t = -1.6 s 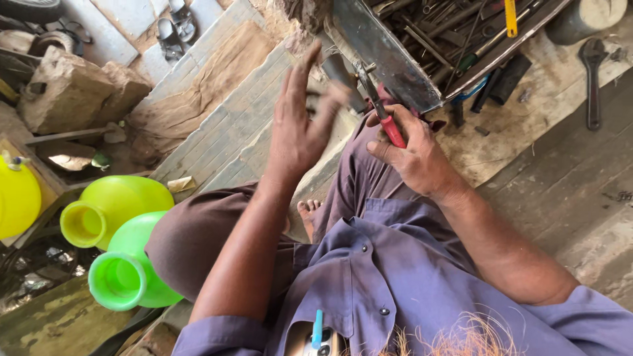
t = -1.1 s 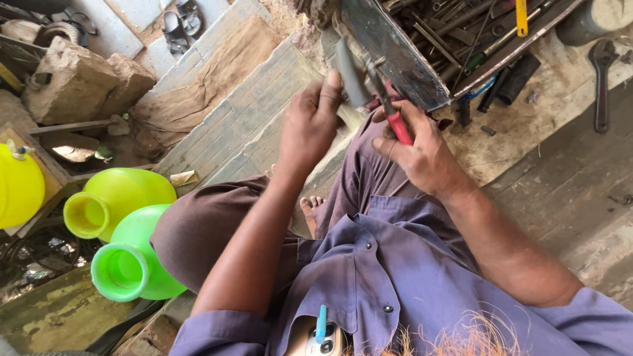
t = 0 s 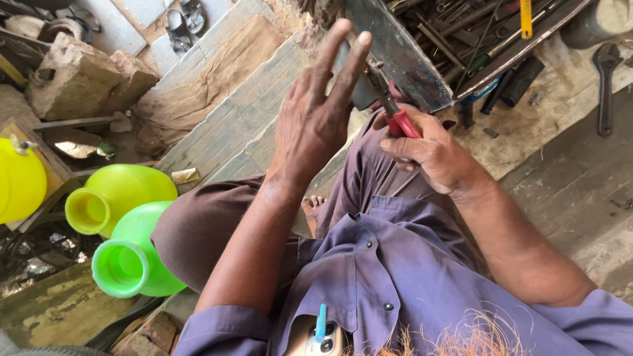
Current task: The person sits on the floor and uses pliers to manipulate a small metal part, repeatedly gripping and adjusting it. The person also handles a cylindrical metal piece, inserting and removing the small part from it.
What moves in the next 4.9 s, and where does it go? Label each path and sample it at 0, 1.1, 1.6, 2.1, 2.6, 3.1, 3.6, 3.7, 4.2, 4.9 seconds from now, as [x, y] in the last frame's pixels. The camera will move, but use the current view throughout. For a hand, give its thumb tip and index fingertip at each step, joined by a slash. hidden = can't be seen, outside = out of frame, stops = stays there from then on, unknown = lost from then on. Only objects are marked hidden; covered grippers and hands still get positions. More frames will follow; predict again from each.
red-handled pliers: [394, 112] [397, 116] [397, 118] [410, 108] [409, 112] [404, 120] [405, 120] [407, 107] [410, 114] [396, 132]
dark gray tube piece: [358, 79] [351, 78] [358, 85] [367, 71] [368, 80] [366, 93] [362, 89] [371, 81] [358, 81] [352, 110]
brass valve stem: [376, 66] [382, 67] [380, 69] [393, 61] [392, 66] [386, 74] [385, 70] [387, 58] [381, 61] hidden
left hand: [361, 96]/[346, 46] [352, 88]/[326, 29] [351, 80]/[329, 33] [378, 91]/[342, 40] [379, 94]/[334, 27] [353, 73]/[332, 22] [362, 73]/[303, 18] [375, 92]/[323, 31] [378, 107]/[322, 37] [350, 62]/[301, 6]
right hand: [384, 142]/[379, 122] [385, 148]/[384, 127] [388, 149]/[384, 129] [397, 141]/[393, 123] [397, 143]/[393, 125] [395, 153]/[388, 132] [393, 152]/[387, 131] [394, 145]/[389, 124] [394, 144]/[392, 126] [389, 164]/[381, 141]

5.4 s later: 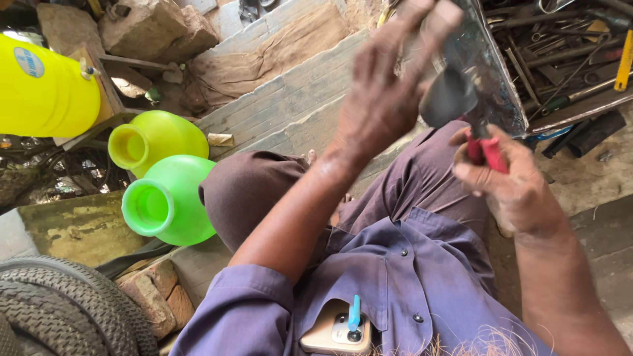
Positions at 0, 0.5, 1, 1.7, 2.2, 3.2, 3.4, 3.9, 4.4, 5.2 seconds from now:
red-handled pliers: [482, 138] [483, 124] [475, 138] [486, 130] [473, 141] [491, 166] [481, 181] [481, 196] stops
dark gray tube piece: [447, 97] [454, 97] [423, 91] [450, 98] [429, 111] [377, 59] [390, 56] [417, 73] [430, 88] [427, 88]
brass valve stem: hidden hidden hidden [467, 82] [448, 98] hidden hidden hidden hidden hidden
left hand: [435, 82]/[441, 28] [449, 105]/[461, 46] [459, 98]/[438, 23] [448, 101]/[451, 44] [443, 73]/[434, 18] [420, 69]/[377, 19] [428, 70]/[393, 26] [440, 91]/[430, 59] [440, 98]/[438, 79] [433, 96]/[431, 84]
right hand: [460, 169]/[454, 144] [461, 163]/[456, 139] [457, 169]/[454, 146] [467, 166]/[464, 140] [452, 174]/[452, 149] [464, 167]/[485, 158] [459, 183]/[489, 172] [465, 153]/[474, 138] [456, 107]/[446, 103] [443, 110]/[434, 99]

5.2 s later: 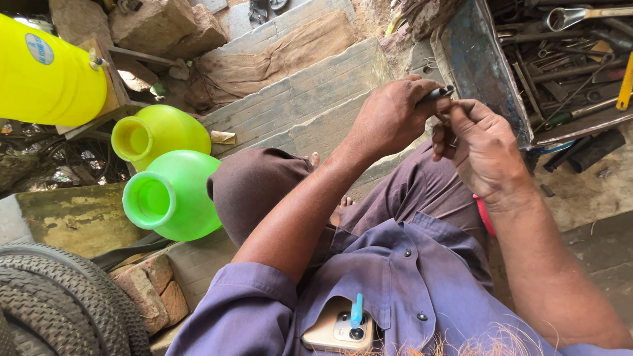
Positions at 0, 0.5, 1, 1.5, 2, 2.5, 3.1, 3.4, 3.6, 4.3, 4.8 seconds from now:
red-handled pliers: [483, 212] [483, 212] [483, 212] [483, 212] [483, 212] [483, 212] [483, 212] [483, 212] [483, 212] [496, 189] [451, 141]
dark gray tube piece: [436, 95] [430, 97] [428, 92] [429, 91] [429, 90] [429, 89] [398, 77] [390, 71] [390, 72] [396, 72] [408, 75]
brass valve stem: hidden hidden hidden hidden hidden hidden hidden [412, 79] [411, 81] [429, 72] [441, 79]
left hand: [443, 103]/[440, 92] [440, 101]/[435, 94] [437, 99]/[430, 96] [440, 99]/[429, 101] [439, 99]/[431, 99] [442, 97]/[433, 99] [418, 96]/[398, 73] [413, 90]/[394, 67] [417, 89]/[397, 69] [411, 64]/[412, 68] [418, 60]/[425, 71]
right hand: [451, 117]/[443, 106] [445, 116]/[438, 108] [447, 114]/[435, 107] [448, 112]/[436, 108] [449, 113]/[438, 109] [442, 117]/[435, 112] [578, 110]/[584, 109] [628, 165]/[630, 169] [534, 194]/[540, 190] [487, 214]/[491, 187] [429, 152]/[439, 130]

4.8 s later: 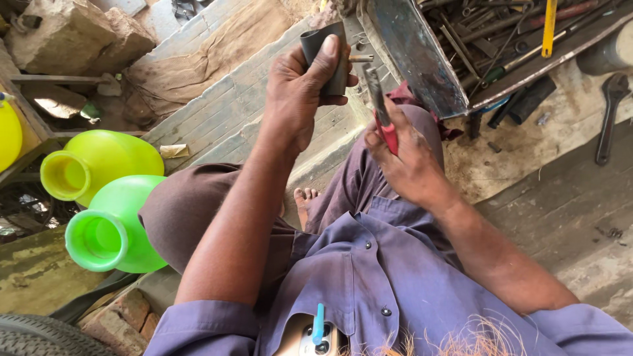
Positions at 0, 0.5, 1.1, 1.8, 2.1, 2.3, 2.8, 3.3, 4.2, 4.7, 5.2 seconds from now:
red-handled pliers: [384, 121] [355, 90] [357, 91] [367, 91] [383, 92] [378, 90] [382, 84] [380, 82] [386, 80] [398, 84] [395, 83]
dark gray tube piece: [326, 59] [316, 44] [314, 48] [322, 31] [287, 37] [281, 38] [286, 37] [307, 36] [341, 39] [346, 66] [357, 53]
brass valve stem: [360, 58] [353, 38] [350, 45] [344, 45] [343, 42] [343, 40] [342, 35] [341, 30] [363, 26] [359, 48] [375, 43]
left hand: [330, 43]/[344, 52] [329, 34]/[334, 38] [319, 34]/[327, 40] [322, 23]/[314, 21] [282, 10]/[289, 38] [297, 16]/[299, 32] [307, 15]/[303, 30] [317, 20]/[321, 38] [352, 48]/[359, 57] [342, 41]/[345, 68] [362, 59]/[347, 62]
right hand: [367, 135]/[375, 108] [335, 126]/[347, 82] [356, 106]/[356, 64] [365, 124]/[357, 102] [374, 92]/[361, 88] [370, 87]/[364, 86] [381, 81]/[366, 81] [374, 93]/[364, 76] [366, 93]/[391, 49] [388, 93]/[401, 46] [379, 95]/[400, 52]

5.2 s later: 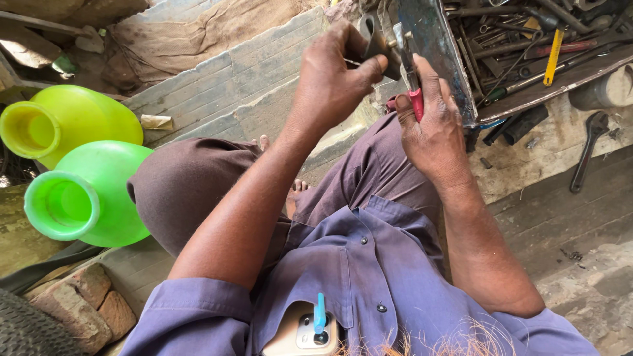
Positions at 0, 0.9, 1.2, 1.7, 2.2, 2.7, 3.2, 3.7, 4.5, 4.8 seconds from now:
red-handled pliers: [412, 84] [408, 111] [411, 132] [423, 96] [435, 107] [489, 52] [482, 56] [441, 74] [514, 174] [450, 182]
dark gray tube piece: [380, 47] [392, 51] [403, 61] [369, 35] [337, 73] [377, 52] [385, 56] stops
brass valve stem: [400, 40] hidden hidden [429, 45] [436, 61] [435, 54] [433, 48] [432, 42] [287, 54] [334, 47]
left hand: [384, 53]/[368, 55] [416, 56]/[403, 99] [418, 70]/[406, 111] [349, 58]/[341, 58] [323, 80]/[322, 80] [377, 60]/[367, 59] [387, 60]/[375, 31] [424, 52]/[429, 30] [282, 60]/[287, 40] [327, 54]/[334, 35]
right hand: [396, 93]/[421, 53] [421, 133]/[390, 143] [437, 146]/[406, 162] [410, 110]/[392, 112] [415, 115]/[407, 116] [472, 49]/[484, 48] [461, 60]/[472, 53] [430, 74]/[443, 61] [495, 155]/[502, 166] [431, 177]/[453, 174]

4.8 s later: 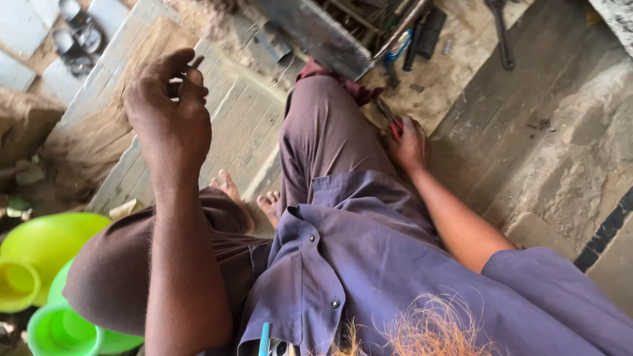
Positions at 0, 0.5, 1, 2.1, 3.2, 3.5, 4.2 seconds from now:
brass valve stem: [195, 64] [266, 39] hidden hidden hidden [281, 40] [274, 40]
left hand: [191, 74]/[188, 54] [268, 40]/[274, 31] [299, 57]/[299, 47] [277, 59]/[280, 54] [265, 50]/[264, 37] [263, 44]/[265, 34] [264, 45]/[258, 34]
right hand: [377, 126]/[395, 112] [410, 107]/[413, 102] [347, 58]/[343, 46] [298, 22]/[298, 36] outside/[249, 7] outside/[254, 4] outside

